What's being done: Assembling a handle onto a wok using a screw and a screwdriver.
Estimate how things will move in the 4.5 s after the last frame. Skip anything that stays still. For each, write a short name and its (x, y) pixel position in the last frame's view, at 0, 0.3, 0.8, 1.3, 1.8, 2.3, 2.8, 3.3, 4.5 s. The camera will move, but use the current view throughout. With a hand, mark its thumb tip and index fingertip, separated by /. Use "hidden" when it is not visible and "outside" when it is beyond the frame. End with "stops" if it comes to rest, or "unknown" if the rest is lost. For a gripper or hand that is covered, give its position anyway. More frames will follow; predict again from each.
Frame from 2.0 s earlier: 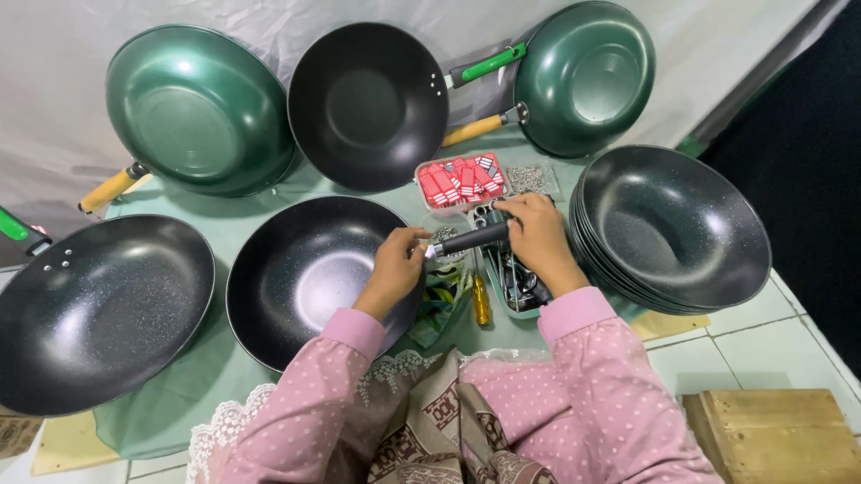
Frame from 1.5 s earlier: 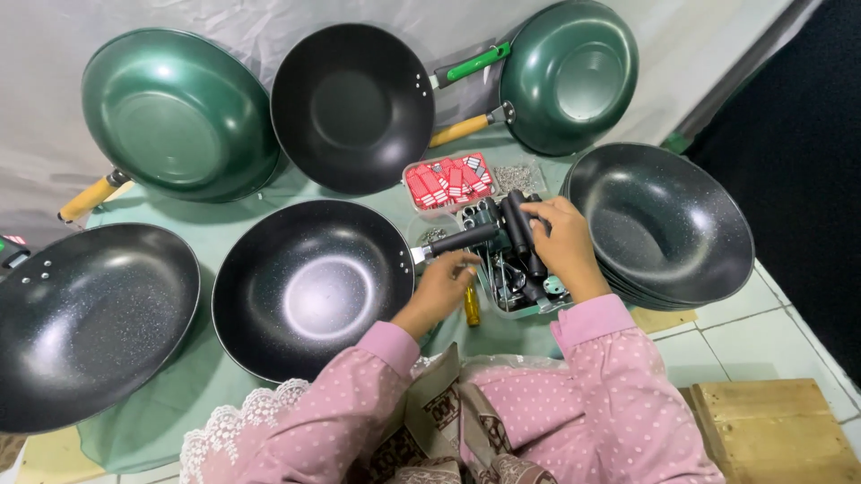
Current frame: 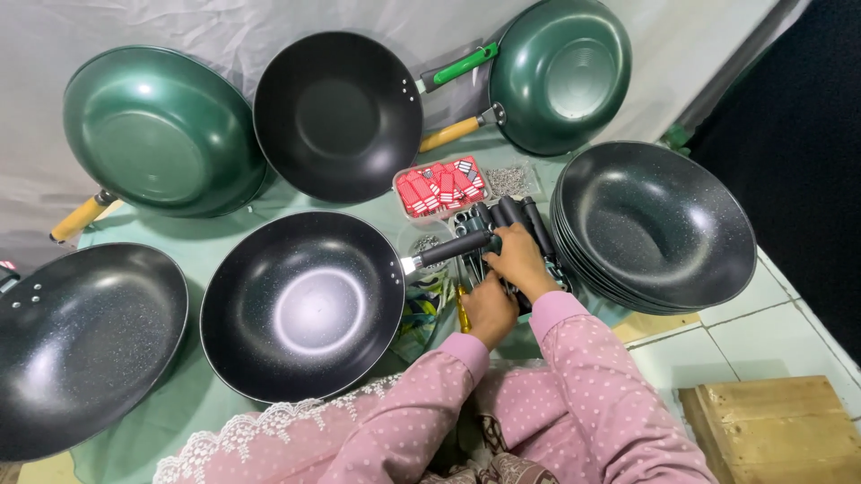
dark green handle end cap: (494, 243) (510, 237) (452, 246) (393, 279) (383, 276) (347, 268) (367, 263) (399, 274) (366, 270)
long metal eye screw: hidden (513, 275) (447, 263) (414, 258) (413, 257) (384, 264) (371, 263) (373, 260) (408, 259)
left hand: (510, 297)/(501, 284) (514, 298)/(511, 279) (443, 288)/(444, 280) (383, 295)/(389, 289) (368, 291)/(374, 279) (318, 261)/(309, 254) (310, 253)/(308, 246) (329, 258)/(321, 239) (365, 279)/(352, 270)
right hand: (489, 258)/(498, 235) (498, 249)/(513, 227) (456, 225)/(460, 223) (425, 232)/(422, 233) (441, 225)/(448, 216) (428, 248)/(422, 248) (419, 264)/(411, 269) (424, 261)/(415, 267) (442, 241)/(431, 237)

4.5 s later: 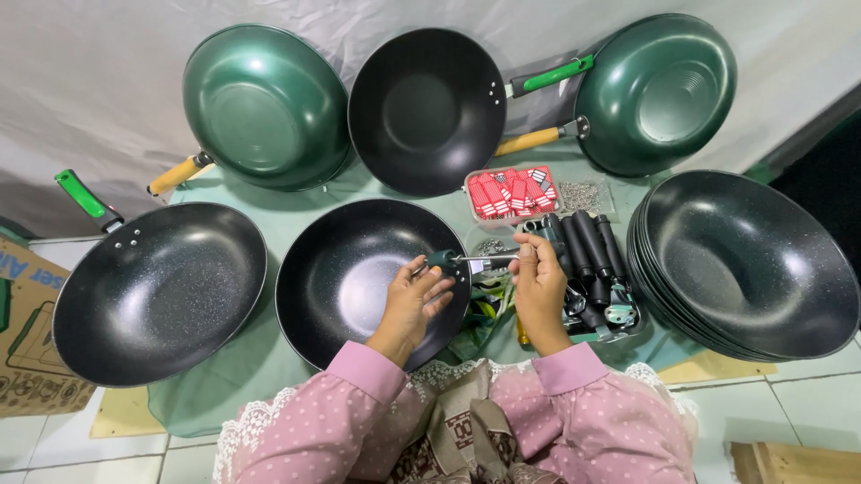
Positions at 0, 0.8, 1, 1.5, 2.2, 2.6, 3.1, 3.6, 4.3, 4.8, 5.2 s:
dark green handle end cap: (441, 262) (410, 240) (393, 231) (412, 246) (416, 254) (436, 277) (443, 283) (425, 266) (385, 237) stops
long metal eye screw: (484, 258) (455, 262) (451, 254) (463, 246) (469, 246) (483, 254) (488, 254) (469, 250) (453, 245) (450, 254) (451, 253)
left hand: (439, 270)/(424, 260) (414, 242)/(400, 235) (397, 234)/(383, 224) (418, 253)/(415, 223) (421, 262)/(415, 231) (439, 279)/(430, 260) (446, 285)/(436, 268) (429, 271)/(413, 248) (380, 235)/(376, 220) (382, 234)/(378, 224) (390, 235)/(380, 224)
right hand: (525, 245)/(514, 239) (501, 268)/(486, 266) (506, 264)/(493, 261) (517, 257)/(503, 255) (532, 247)/(517, 243) (540, 238)/(525, 236) (534, 239)/(524, 226) (522, 246)/(511, 244) (511, 257)/(497, 256) stops

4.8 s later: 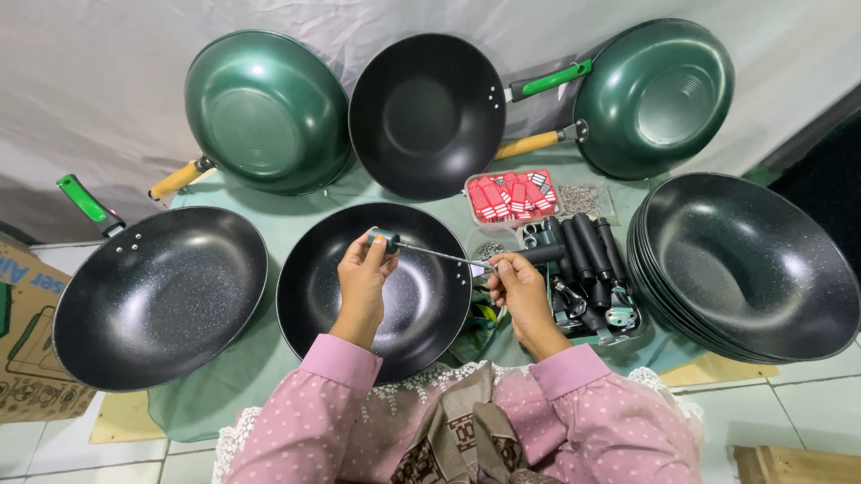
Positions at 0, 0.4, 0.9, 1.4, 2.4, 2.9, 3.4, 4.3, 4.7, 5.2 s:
dark green handle end cap: (385, 241) (390, 239) (422, 245) (415, 248) (478, 261) (485, 258) (428, 266) (423, 256) (420, 249) (432, 252)
long metal eye screw: (449, 257) (451, 256) (454, 257) (448, 259) (448, 253) (458, 257) (468, 258) (466, 257) (456, 256) (455, 258)
left hand: (382, 237)/(378, 227) (390, 238)/(380, 227) (400, 246)/(401, 231) (393, 240)/(389, 236) (393, 251)/(394, 241) (415, 268)/(406, 260) (416, 272)/(413, 269) (406, 256)/(404, 253) (402, 247)/(398, 245) (396, 244)/(397, 240)
right hand: (503, 262)/(490, 262) (507, 261)/(493, 260) (504, 261)/(491, 259) (495, 265)/(484, 268) (504, 259)/(495, 254) (513, 250)/(508, 243) (515, 248)/(509, 240) (519, 255)/(510, 247) (504, 261)/(497, 253) (497, 266)/(492, 258)

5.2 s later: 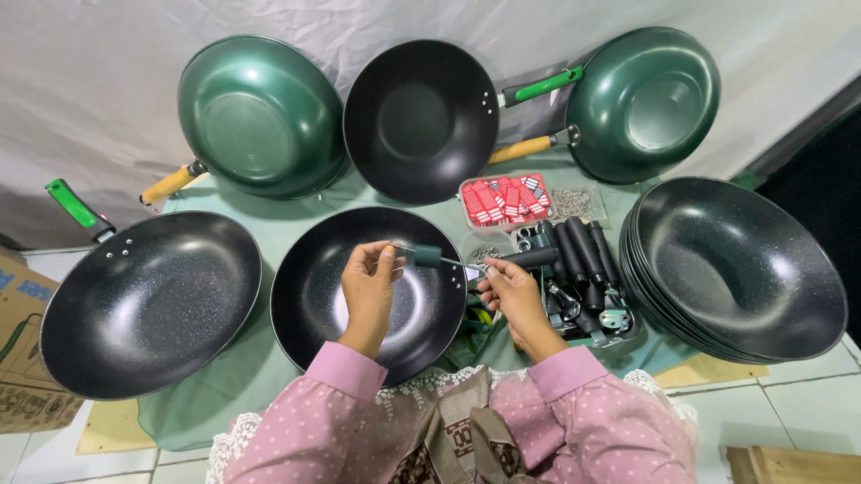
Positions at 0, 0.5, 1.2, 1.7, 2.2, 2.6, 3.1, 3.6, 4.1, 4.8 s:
dark green handle end cap: (426, 255) (472, 269) (483, 258) (422, 269) (423, 269) (429, 265) (415, 253) (469, 273) (514, 268) (613, 246)
long metal eye screw: (449, 261) (443, 260) (452, 258) (463, 261) (466, 263) (465, 263) (449, 261) (441, 260) (484, 264) (577, 245)
left hand: (391, 248)/(392, 244) (391, 248)/(388, 243) (401, 267)/(401, 257) (411, 275)/(408, 270) (404, 278)/(410, 270) (405, 268)/(405, 263) (394, 247)/(391, 242) (395, 242)/(394, 240) (430, 270)/(435, 261) (480, 295)/(484, 272)
right hand: (491, 269)/(486, 261) (493, 269)/(486, 261) (508, 255)/(503, 243) (512, 252)/(507, 239) (517, 252)/(510, 239) (517, 258)/(510, 246) (491, 271)/(486, 261) (485, 273)/(477, 266) (531, 260)/(532, 253) (626, 230)/(640, 225)

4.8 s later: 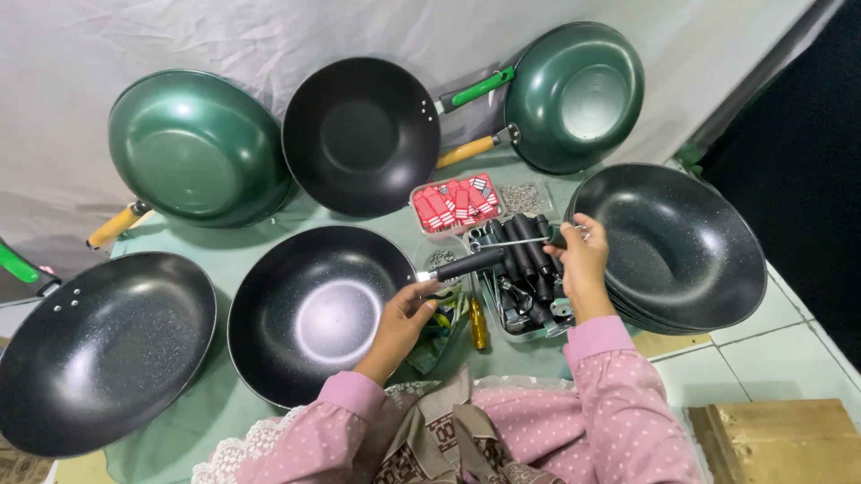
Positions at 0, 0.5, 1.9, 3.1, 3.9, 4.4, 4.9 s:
dark green handle end cap: (557, 238) (584, 230) (512, 257) stops
long metal eye screw: (525, 241) (553, 239) (529, 253) hidden hidden hidden hidden
left hand: (435, 304)/(436, 281) (427, 314)/(428, 293) (422, 318)/(438, 283) stops
right hand: (566, 221)/(579, 215) (585, 218)/(602, 206) (508, 252)/(514, 241) (508, 272)/(505, 251) stops

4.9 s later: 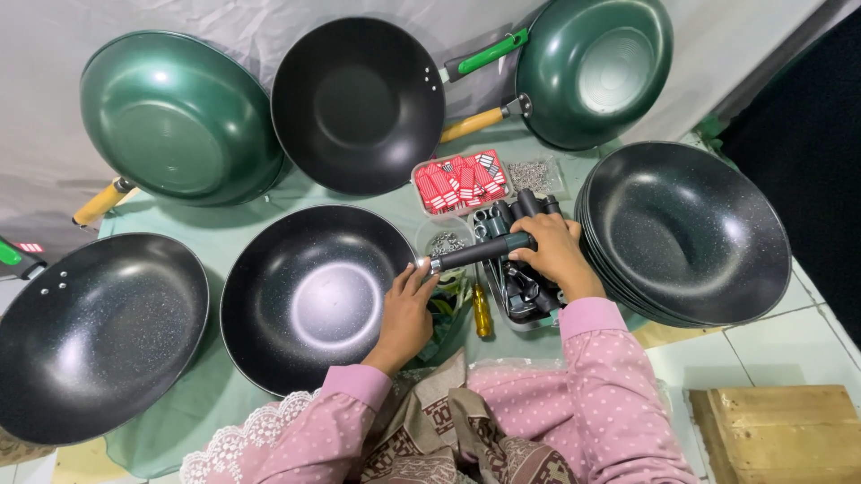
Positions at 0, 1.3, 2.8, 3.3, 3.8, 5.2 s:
right hand: (513, 257)/(513, 234) (539, 236)/(531, 232) (537, 231)/(531, 225) (536, 230)/(529, 225) (536, 233)/(528, 226) (525, 240)/(523, 228)

